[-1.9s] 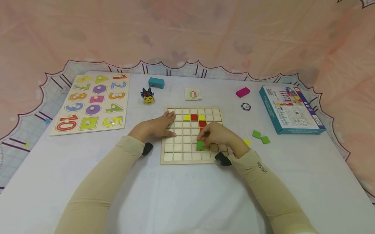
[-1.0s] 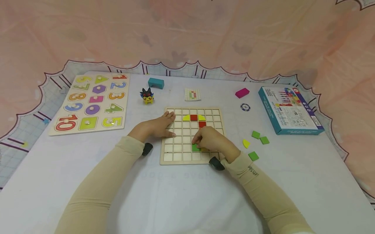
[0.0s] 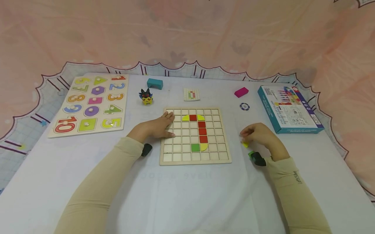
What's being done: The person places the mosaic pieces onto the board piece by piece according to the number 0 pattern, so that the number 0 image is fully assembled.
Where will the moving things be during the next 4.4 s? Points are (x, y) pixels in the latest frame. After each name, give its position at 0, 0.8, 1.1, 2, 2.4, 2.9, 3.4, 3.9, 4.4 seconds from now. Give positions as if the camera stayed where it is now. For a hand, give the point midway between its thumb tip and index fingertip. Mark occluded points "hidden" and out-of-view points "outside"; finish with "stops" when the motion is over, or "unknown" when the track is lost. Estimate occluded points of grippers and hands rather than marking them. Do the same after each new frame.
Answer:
yellow quarter-circle tile: (245, 144) (244, 141) (243, 142) (194, 142) (186, 147) stops
right hand: (237, 138) (238, 143) (239, 141) (190, 140) (181, 146) (182, 147) (181, 147) (188, 141) (223, 139)

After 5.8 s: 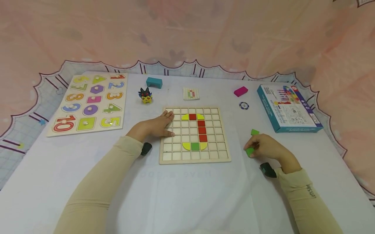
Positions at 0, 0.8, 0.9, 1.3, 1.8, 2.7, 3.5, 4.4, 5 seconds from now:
green square tile: (250, 151) (226, 135) (219, 133) (198, 126) (186, 124) stops
green square tile: (255, 133) (255, 133) (255, 133) (255, 133) (255, 133) (255, 133) (255, 133) (251, 134) (227, 127)
right hand: (243, 152) (222, 133) (216, 130) (194, 124) (182, 122) (188, 122) (241, 128) (245, 133) (224, 125)

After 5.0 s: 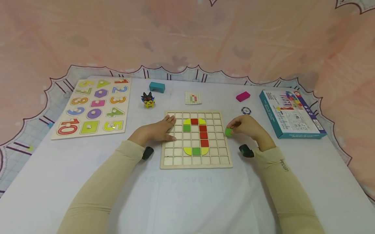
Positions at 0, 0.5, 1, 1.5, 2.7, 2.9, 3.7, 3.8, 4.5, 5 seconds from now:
green square tile: (229, 132) (198, 129) (187, 135) stops
green square tile: (265, 144) (265, 144) (265, 144) (265, 144) (265, 144) (265, 143) (263, 145) (262, 145) (243, 138) (212, 137)
right hand: (226, 130) (195, 127) (182, 132) (182, 133) (253, 136) (258, 141) (256, 146) (255, 145) (240, 136) (209, 135)

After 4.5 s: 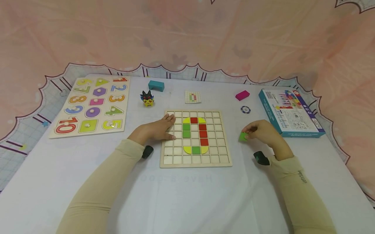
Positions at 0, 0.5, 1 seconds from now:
green square tile: (243, 137) (212, 136) (188, 139)
right hand: (240, 135) (209, 134) (184, 137)

